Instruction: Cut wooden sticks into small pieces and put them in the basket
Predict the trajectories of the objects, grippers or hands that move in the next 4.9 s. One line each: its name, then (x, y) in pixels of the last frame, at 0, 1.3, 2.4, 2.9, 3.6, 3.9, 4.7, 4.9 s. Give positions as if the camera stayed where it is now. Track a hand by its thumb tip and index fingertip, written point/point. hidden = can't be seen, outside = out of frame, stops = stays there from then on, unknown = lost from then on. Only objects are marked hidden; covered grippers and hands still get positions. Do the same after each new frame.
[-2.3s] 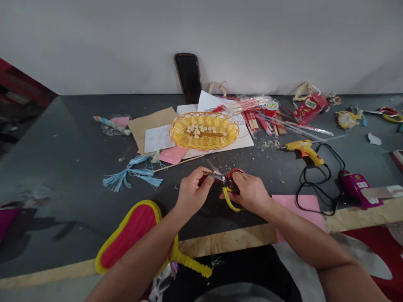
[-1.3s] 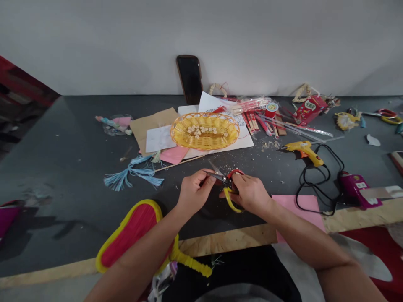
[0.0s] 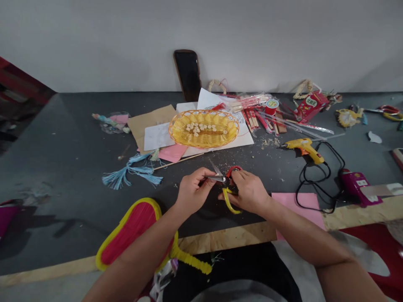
red and yellow handled scissors: (227, 182) (230, 177) (249, 154) (263, 151) (270, 165) (287, 168) (247, 164) (230, 168)
short wooden stick: hidden hidden hidden hidden hidden (201, 181) (210, 153) (212, 157)
left hand: (214, 178)/(216, 179) (212, 174)/(214, 173) (214, 173)/(215, 175) (215, 172)/(216, 172) (209, 168)/(211, 166) (198, 182)/(200, 180) (209, 157)/(212, 154) (211, 159)/(214, 155)
right hand: (219, 194)/(230, 184) (223, 187)/(231, 173) (244, 160)/(249, 159) (264, 157)/(268, 156) (266, 172)/(269, 152) (277, 175)/(285, 155) (238, 174)/(244, 153) (226, 174)/(228, 157)

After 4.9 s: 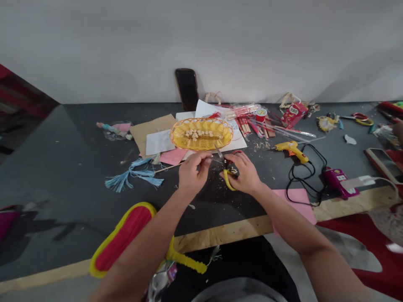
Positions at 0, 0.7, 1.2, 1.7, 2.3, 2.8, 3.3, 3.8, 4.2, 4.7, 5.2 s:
red and yellow handled scissors: (226, 167) (223, 172) (222, 174) (221, 176) (219, 178) stops
short wooden stick: (210, 157) (209, 162) (209, 166) (209, 167) (208, 169) (209, 168) (208, 171) (208, 167) (208, 171) (207, 169) (209, 172)
left hand: (209, 159)/(211, 155) (211, 164)/(213, 164) (210, 169)/(213, 170) (209, 169)/(211, 169) (210, 171)/(211, 177) (210, 171)/(211, 176) (210, 173)/(212, 176) (209, 170)/(210, 171) (210, 172)/(211, 173) stops
right hand: (223, 173)/(224, 157) (220, 180)/(220, 164) (219, 183)/(217, 166) (218, 185)/(216, 165) (216, 186)/(214, 165) stops

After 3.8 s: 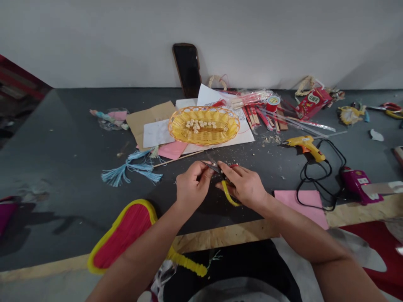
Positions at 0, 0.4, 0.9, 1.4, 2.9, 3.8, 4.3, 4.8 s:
left hand: (211, 168)/(212, 170) (213, 171)/(214, 172) (213, 172)/(214, 175) (213, 173)/(215, 173) (213, 170)/(216, 171) (214, 172)/(216, 177) (214, 172)/(217, 176) (212, 171)/(212, 180)

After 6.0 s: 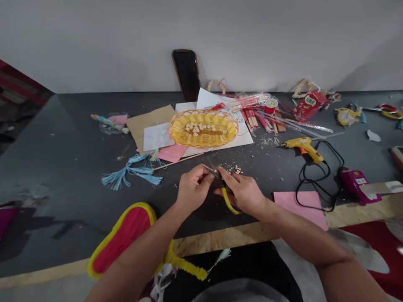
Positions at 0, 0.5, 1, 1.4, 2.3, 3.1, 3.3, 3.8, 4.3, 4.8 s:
red and yellow handled scissors: (223, 184) (224, 182) (223, 184) (225, 184) (230, 184) (233, 178) (232, 180) (237, 185) (230, 178) (230, 177)
short wooden stick: (210, 171) (210, 172) (209, 172) (210, 171) (213, 171) (197, 170) (201, 184) (200, 182) stops
left hand: (214, 174)/(215, 178) (215, 174)/(217, 176) (216, 175)/(216, 179) (213, 173)/(215, 176) (214, 172)/(215, 176) (214, 169)/(213, 166) (218, 174)/(217, 169) (218, 173)/(215, 174) stops
right hand: (218, 190)/(218, 168) (217, 190)/(217, 167) (217, 191)/(218, 168) (217, 192)/(217, 169) (221, 190)/(215, 176) (238, 171)/(219, 180) (238, 169)/(216, 185) (243, 174)/(219, 189) (223, 186)/(223, 169) (223, 186)/(223, 169)

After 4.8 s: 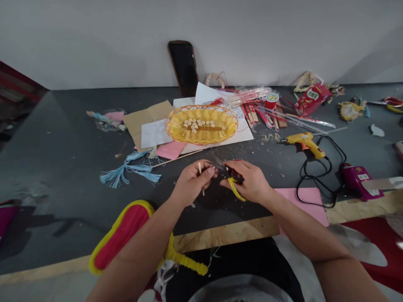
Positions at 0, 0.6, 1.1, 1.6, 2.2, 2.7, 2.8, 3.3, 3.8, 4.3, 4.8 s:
red and yellow handled scissors: (229, 174) (227, 177) (226, 177) (226, 178) (244, 161) (254, 152) (255, 152) (227, 175) (227, 175) (231, 174) (227, 177)
short wooden stick: (201, 178) (198, 173) (197, 174) (198, 173) (209, 168) (203, 163) (206, 163) (209, 165) stops
left hand: (216, 169)/(214, 170) (214, 167)/(214, 169) (213, 169)/(213, 170) (213, 170)/(214, 174) (221, 173)/(218, 174) (209, 160)/(214, 159) (212, 162)/(215, 161) (213, 166)/(214, 164) (213, 169)/(216, 171) stops
right hand: (222, 183)/(223, 166) (221, 184)/(222, 169) (220, 185)/(222, 168) (221, 185)/(221, 169) (234, 163)/(236, 150) (243, 153)/(246, 144) (245, 153)/(247, 144) (221, 181)/(222, 167) (220, 183)/(221, 167) (222, 179)/(224, 165) (218, 185)/(220, 170)

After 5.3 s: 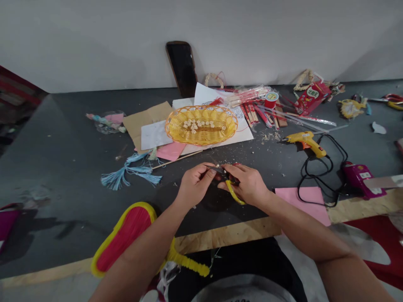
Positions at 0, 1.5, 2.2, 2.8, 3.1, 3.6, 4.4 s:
red and yellow handled scissors: (227, 178) (265, 141) (264, 141) (263, 142) (263, 141) (262, 143) (230, 171)
short wooden stick: (210, 168) (210, 170) (195, 172) (195, 172) (195, 172) (208, 168) (211, 161)
left hand: (215, 169)/(218, 174) (214, 169)/(215, 168) (239, 186)/(243, 174) (229, 167)/(232, 166) (231, 169)/(233, 172) (210, 167)/(213, 164) (211, 163)/(216, 161)
right hand: (219, 186)/(220, 169) (256, 140)/(260, 130) (256, 139)/(258, 132) (255, 140)/(259, 133) (254, 140)/(259, 133) (253, 142)/(257, 134) (225, 179)/(224, 161)

